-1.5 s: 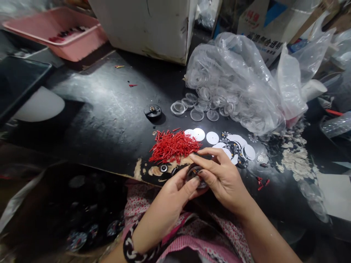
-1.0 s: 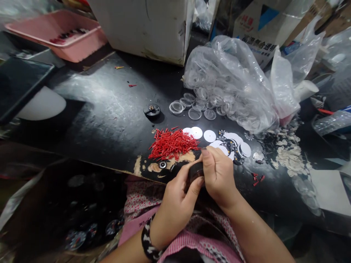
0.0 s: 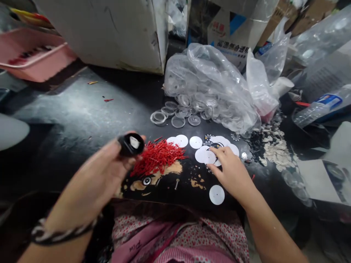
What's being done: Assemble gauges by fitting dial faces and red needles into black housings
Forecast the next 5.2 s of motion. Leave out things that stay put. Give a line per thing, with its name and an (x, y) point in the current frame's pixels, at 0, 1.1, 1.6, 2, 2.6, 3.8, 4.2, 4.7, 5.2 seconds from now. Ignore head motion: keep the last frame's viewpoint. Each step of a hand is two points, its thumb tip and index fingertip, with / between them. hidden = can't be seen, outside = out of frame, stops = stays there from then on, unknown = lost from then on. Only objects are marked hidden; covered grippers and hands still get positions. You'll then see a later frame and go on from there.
round black gauge housing: (132, 144) (179, 174) (181, 175) (179, 177) (135, 192) (168, 170) (170, 172) (172, 178) (181, 173)
black printed dial face: hidden (181, 176) (184, 177) (182, 180) (140, 193) (173, 172) (174, 174) (176, 175) (178, 175)
left hand: (122, 142)/(136, 135) (167, 170)/(176, 160) (176, 180)/(178, 165) (181, 183)/(182, 170) (138, 192)/(137, 182) (173, 175)/(174, 164) (174, 179)/(175, 166) (172, 183)/(174, 170) unknown
right hand: (208, 165)/(207, 153) (189, 168)/(191, 171) (186, 171)/(193, 175) (187, 174)/(194, 176) (169, 166)/(172, 167) (179, 174)/(178, 179) (181, 178)/(183, 186) (179, 181)/(184, 192) (184, 175)/(183, 177)

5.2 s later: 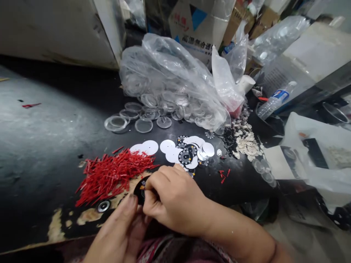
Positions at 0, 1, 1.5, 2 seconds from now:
round black gauge housing: (143, 190) (131, 181) (155, 206) (181, 226)
black printed dial face: (143, 191) (131, 181) (155, 207) (181, 226)
clear round gauge cover: (164, 122) (137, 178) (159, 200) (180, 218)
right hand: (150, 189)/(151, 192) (141, 191)/(130, 183) (149, 181)/(160, 193) (182, 197)/(188, 214)

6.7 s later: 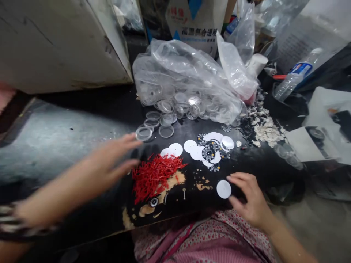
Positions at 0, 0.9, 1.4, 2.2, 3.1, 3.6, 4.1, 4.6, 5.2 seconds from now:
pile of black and white dial faces: (212, 149) (216, 143) (210, 148) (213, 148) (208, 150) stops
clear zip bag of dial faces: hidden hidden hidden hidden (284, 182) (289, 203) (301, 251) (217, 224) (205, 212)
right hand: (230, 194)/(227, 179) (180, 155)/(172, 151) (204, 152)/(195, 146) (218, 153)/(217, 139) (302, 185)/(301, 181) unknown

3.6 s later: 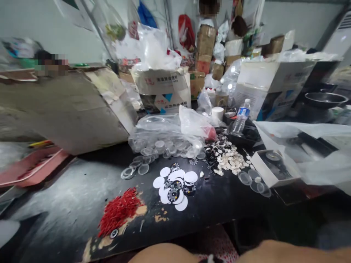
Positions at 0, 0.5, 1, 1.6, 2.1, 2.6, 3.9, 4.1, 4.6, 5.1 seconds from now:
pile of black and white dial faces: (175, 186) (175, 186) (175, 186) (175, 186) (175, 186) (175, 186) (175, 186) (175, 186) (169, 182) (168, 184)
clear zip bag of dial faces: (274, 254) outside outside outside outside outside outside outside outside outside

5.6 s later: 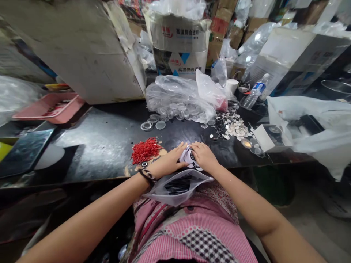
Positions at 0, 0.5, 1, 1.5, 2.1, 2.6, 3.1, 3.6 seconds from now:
pile of black and white dial faces: (189, 156) (196, 152) (194, 151) (196, 158) (206, 167) (218, 183) (215, 178) (224, 184)
left hand: (187, 161)/(188, 143) (190, 162)/(190, 147) (199, 166)/(193, 143) (201, 167)/(198, 143) (209, 172)/(217, 158) (221, 191)/(241, 170) (205, 175)/(214, 165) (189, 163)/(192, 161)
right hand: (191, 151)/(188, 145) (198, 164)/(194, 152) (198, 146)/(196, 138) (199, 152)/(194, 146) (218, 161)/(208, 162) (217, 169)/(213, 167) (218, 171)/(215, 168) (225, 177)/(222, 174)

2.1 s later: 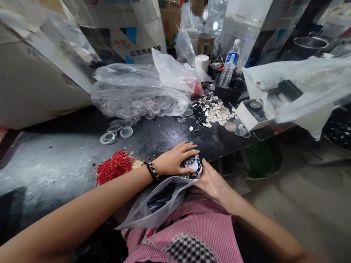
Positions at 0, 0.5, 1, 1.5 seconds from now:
pile of black and white dial faces: (191, 166) (208, 179) (204, 174) (212, 180)
left hand: (194, 172)/(200, 153) (209, 191)/(227, 162) (190, 177)/(198, 162) (160, 177)/(166, 171)
right hand: (201, 158)/(191, 161) (201, 167)/(197, 166) (203, 169)/(200, 166) (211, 175)/(208, 171)

